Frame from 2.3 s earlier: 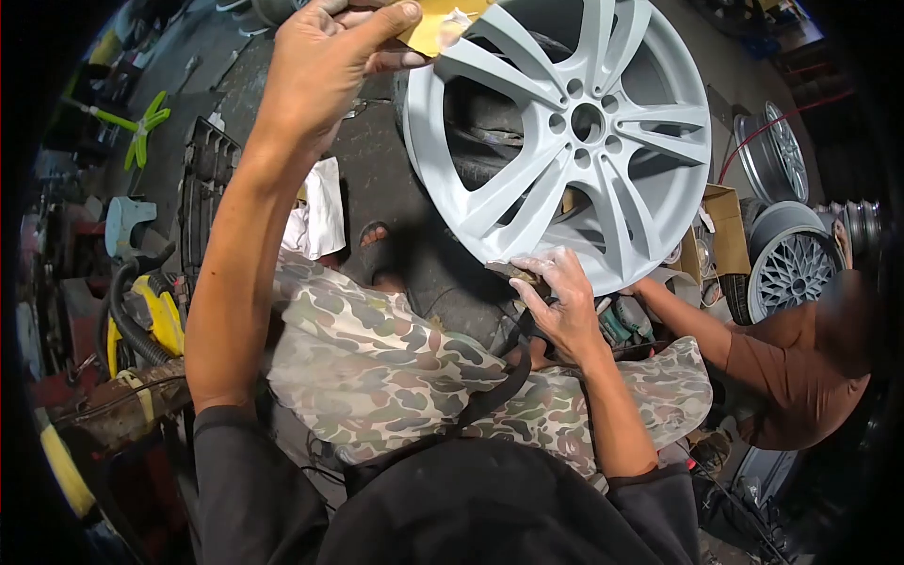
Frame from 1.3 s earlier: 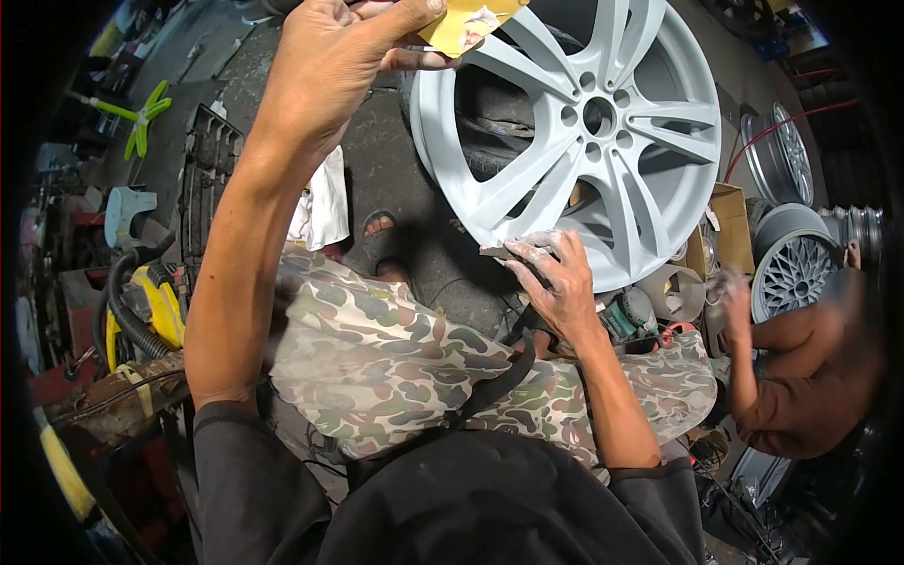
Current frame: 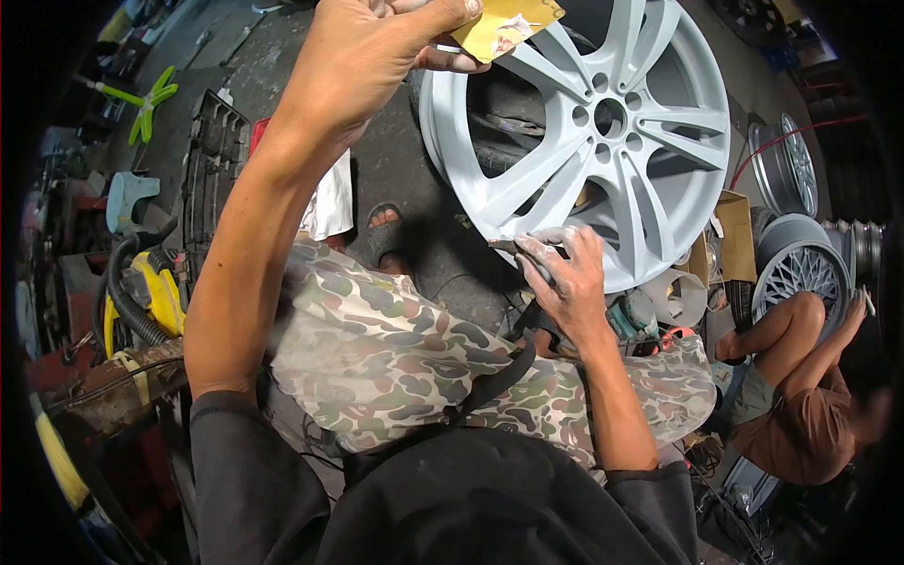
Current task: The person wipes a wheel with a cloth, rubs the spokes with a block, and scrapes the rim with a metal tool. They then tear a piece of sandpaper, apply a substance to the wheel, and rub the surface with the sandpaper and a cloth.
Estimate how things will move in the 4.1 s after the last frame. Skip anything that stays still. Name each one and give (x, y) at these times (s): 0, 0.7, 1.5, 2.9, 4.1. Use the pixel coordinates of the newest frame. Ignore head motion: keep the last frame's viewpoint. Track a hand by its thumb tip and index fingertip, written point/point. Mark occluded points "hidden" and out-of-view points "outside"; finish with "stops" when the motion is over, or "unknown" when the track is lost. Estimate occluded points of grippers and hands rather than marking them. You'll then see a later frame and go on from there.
yellow sandpaper piece with putty: (506, 25) (508, 28) (507, 28) (640, 442) hidden
small grey sanding piece: (513, 247) (513, 247) (538, 236) (572, 244) hidden
left hand: outside (479, 1)/(470, 3) (486, 15)/(475, 10) (608, 218)/(582, 220) (506, 331)/(498, 321)
right hand: (529, 262)/(524, 238) (528, 262)/(524, 236) (547, 253)/(550, 228) (646, 457)/(639, 461) (583, 482)/(575, 483)

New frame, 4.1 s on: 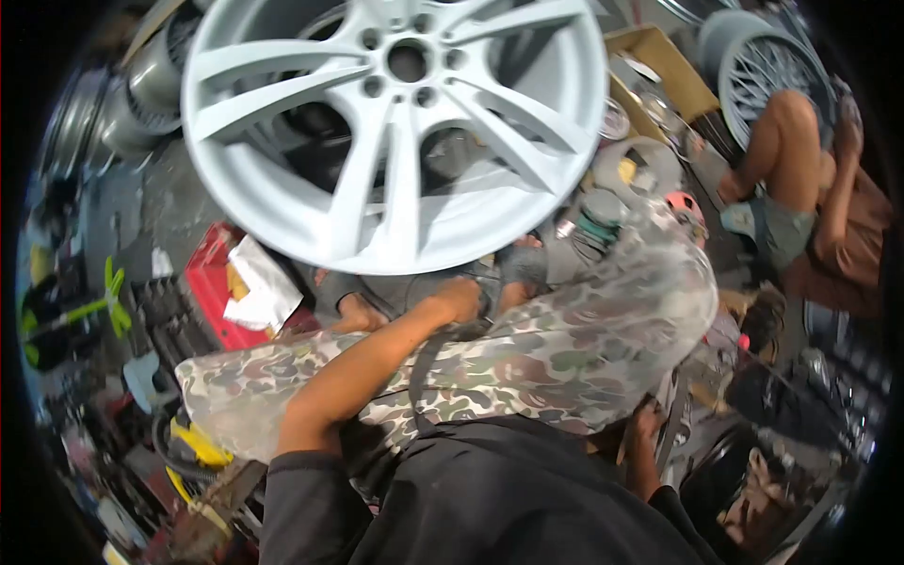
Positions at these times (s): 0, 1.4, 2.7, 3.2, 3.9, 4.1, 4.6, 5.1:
crumpled off-white cloth: (635, 355) (635, 355) (614, 341) (612, 338) (625, 324) (626, 326) hidden hidden
left hand: (475, 308)/(466, 302) (629, 429)/(611, 410) (640, 356)/(630, 349) (622, 346)/(613, 333) (643, 356)/(643, 338) (656, 357)/(656, 340) (688, 431)/(699, 405) (227, 99)/(233, 102)
right hand: (652, 398)/(646, 401) (631, 366)/(641, 367) (638, 374)/(634, 370) (657, 374)/(650, 378) unknown

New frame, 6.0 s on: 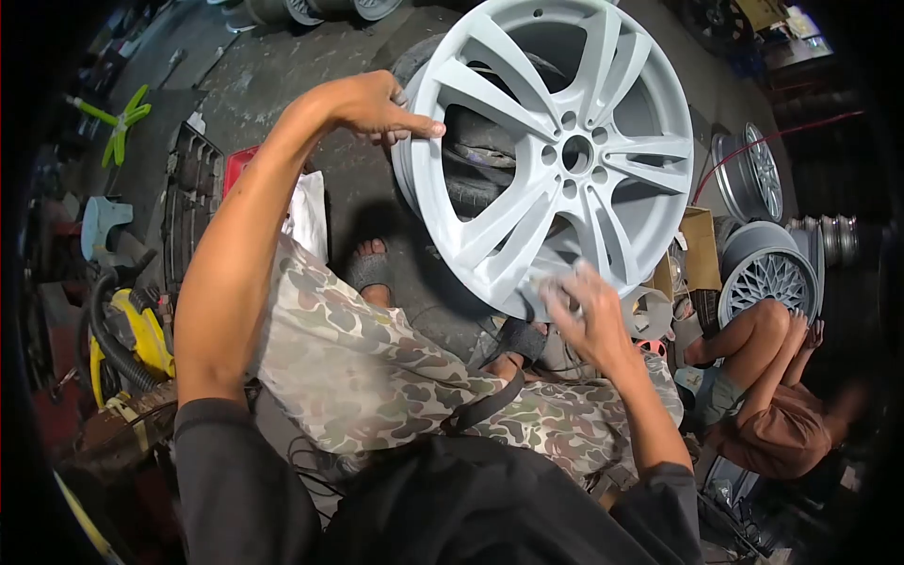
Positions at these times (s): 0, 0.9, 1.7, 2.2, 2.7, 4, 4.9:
small grey sanding piece: (542, 288) (495, 275) (539, 219) (506, 265) (551, 215) (502, 251) (499, 288)
left hand: (440, 133)/(394, 139) (420, 112)/(370, 124) (431, 113)/(387, 124) (434, 112)/(385, 126) (432, 114)/(386, 129) (436, 105)/(394, 124) (438, 103)/(392, 124)
right hand: (549, 300)/(546, 285) (492, 288)/(505, 283) (533, 227)/(541, 219) (512, 277)/(506, 261) (549, 235)/(546, 213) (497, 264)/(507, 262) (494, 311)/(492, 288)

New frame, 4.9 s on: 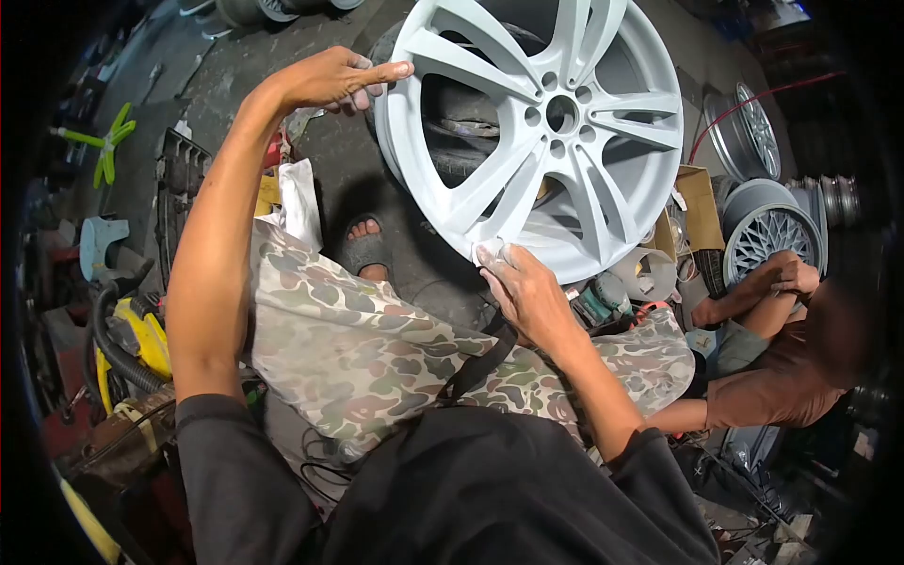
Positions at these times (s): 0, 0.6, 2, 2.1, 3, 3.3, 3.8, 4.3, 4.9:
small grey sanding piece: (490, 251) (495, 256) (462, 226) (455, 224) (437, 204) (443, 207) (418, 106) (404, 66) (416, 147)
left hand: (409, 72)/(367, 100) (420, 73)/(373, 101) (412, 74)/(367, 99) (413, 73)/(369, 100) (417, 69)/(370, 98) (407, 68)/(363, 96) (391, 84)/(356, 114) (357, 83)/(326, 115) (382, 73)/(359, 117)
right hand: (487, 275)/(483, 252) (504, 294)/(483, 253) (484, 260)/(450, 230) (482, 257)/(445, 233) (459, 243)/(420, 215) (466, 249)/(431, 215) (433, 146)/(404, 114) (423, 84)/(387, 60) (441, 173)/(410, 148)

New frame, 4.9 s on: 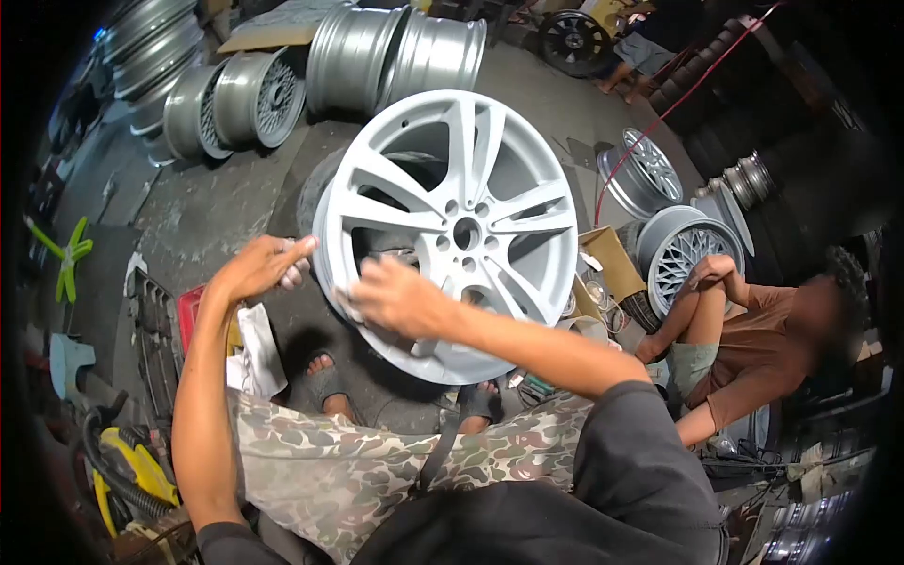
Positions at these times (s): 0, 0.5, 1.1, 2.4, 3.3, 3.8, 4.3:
small grey sanding piece: (350, 295) (435, 297) (408, 356) hidden (389, 338) (415, 348) (419, 343)
left hand: (315, 240)/(302, 274) (376, 345)/(337, 352) (331, 277)/(300, 297) (337, 212)/(312, 248) (331, 169)/(309, 208) (278, 174)/(269, 223) (255, 185)/(258, 232)
right hand: (374, 313)/(346, 297) (438, 321)/(429, 297) (409, 367)/(395, 350) (525, 281)/(522, 296) (389, 361)/(389, 344) (407, 364)/(405, 354) (416, 344)/(428, 355)

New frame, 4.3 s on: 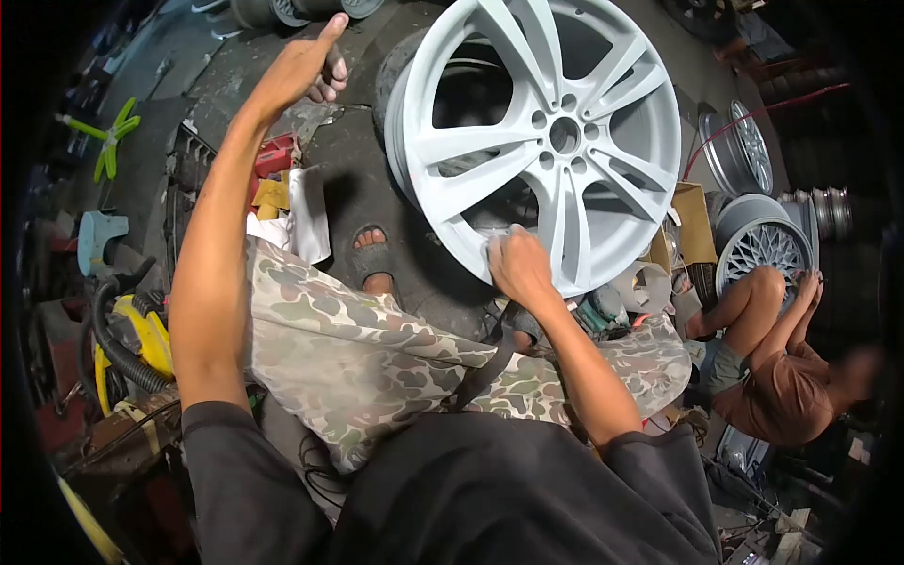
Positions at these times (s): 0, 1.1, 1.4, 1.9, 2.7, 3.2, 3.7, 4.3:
small grey sanding piece: (496, 237) (512, 266) (470, 220) (527, 264) (552, 290) (538, 259) (548, 270) (569, 279)
left hand: (346, 19)/(337, 76) (365, 33)/(347, 89) (358, 42)/(342, 96) (355, 46)/(338, 99) (351, 57)/(332, 107) (360, 63)/(337, 109) (354, 64)/(335, 112) (349, 55)/(332, 102)
right hand: (492, 237)/(501, 253) (501, 269)/(498, 264) (468, 235)/(468, 230) (534, 283)/(534, 278) (546, 294)/(553, 303) (549, 276)/(531, 252) (556, 278)/(538, 263) (569, 301)/(563, 278)

